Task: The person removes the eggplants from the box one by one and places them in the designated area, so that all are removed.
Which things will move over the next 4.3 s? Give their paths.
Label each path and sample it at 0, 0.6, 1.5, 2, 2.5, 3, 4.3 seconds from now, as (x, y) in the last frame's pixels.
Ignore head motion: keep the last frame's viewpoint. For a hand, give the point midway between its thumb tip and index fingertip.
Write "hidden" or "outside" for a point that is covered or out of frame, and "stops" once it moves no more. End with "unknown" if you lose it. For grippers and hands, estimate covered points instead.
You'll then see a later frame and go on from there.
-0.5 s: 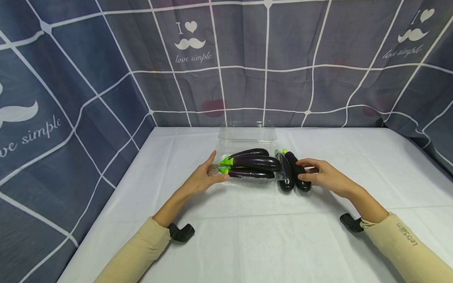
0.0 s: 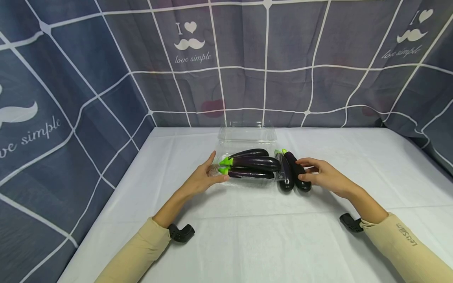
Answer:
right hand: (297, 170) (297, 170) (297, 167) (299, 164) (301, 156) (294, 155) (269, 160)

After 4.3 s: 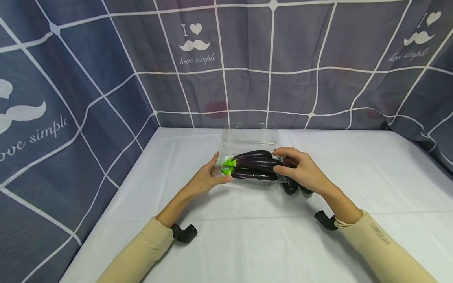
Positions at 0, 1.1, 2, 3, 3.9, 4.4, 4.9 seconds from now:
dark purple eggplant with green stem: (256, 164) (255, 160) (254, 160) (254, 161) (260, 152) (263, 153) (266, 153)
right hand: (272, 162) (255, 159) (254, 163) (254, 163) (257, 152) (260, 150) (266, 152)

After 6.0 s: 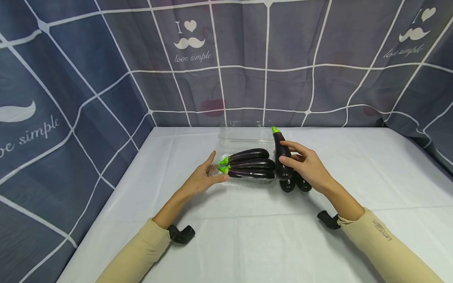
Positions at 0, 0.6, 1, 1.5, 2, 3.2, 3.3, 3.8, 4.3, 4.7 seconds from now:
dark purple eggplant with green stem: (282, 153) (298, 157) (306, 158) (318, 158) (319, 164) (313, 170) stops
right hand: (279, 150) (295, 153) (303, 155) (316, 153) (315, 159) (312, 163) (312, 163) (313, 166) stops

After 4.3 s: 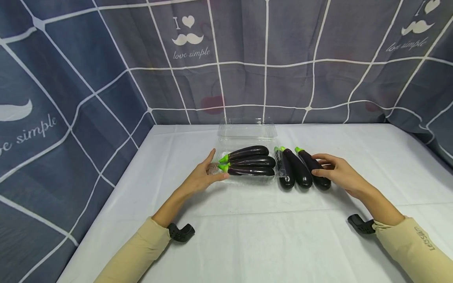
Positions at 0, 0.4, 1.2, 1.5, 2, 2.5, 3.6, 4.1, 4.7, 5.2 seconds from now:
right hand: (311, 165) (312, 165) (312, 164) (311, 165) (312, 162) (310, 161) (285, 161) (267, 163) (254, 165) (247, 167)

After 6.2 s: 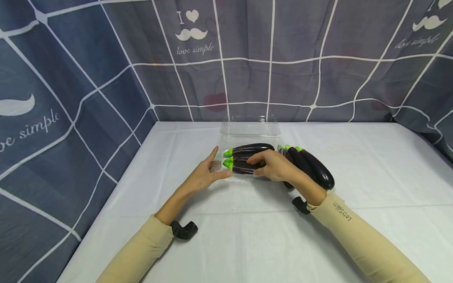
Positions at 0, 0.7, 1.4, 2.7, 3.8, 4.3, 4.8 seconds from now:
dark purple eggplant with green stem: (251, 167) (252, 161) (252, 158) (260, 147) (269, 149) (275, 158) (283, 160)
right hand: (249, 168) (250, 160) (249, 163) (257, 147) (264, 142) (270, 153) (280, 153)

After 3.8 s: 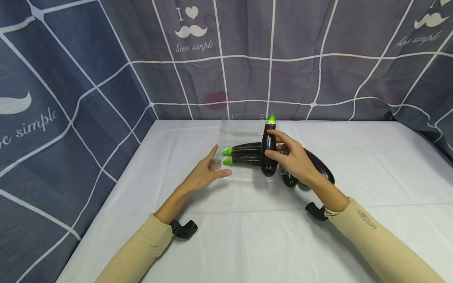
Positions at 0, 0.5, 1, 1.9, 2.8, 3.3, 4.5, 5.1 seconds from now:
dark purple eggplant with green stem: (269, 148) (275, 157) (284, 158) (322, 158) (342, 163) (340, 166) (338, 169) (337, 170)
right hand: (265, 141) (270, 152) (281, 152) (319, 150) (339, 154) (335, 158) (340, 158) (339, 161)

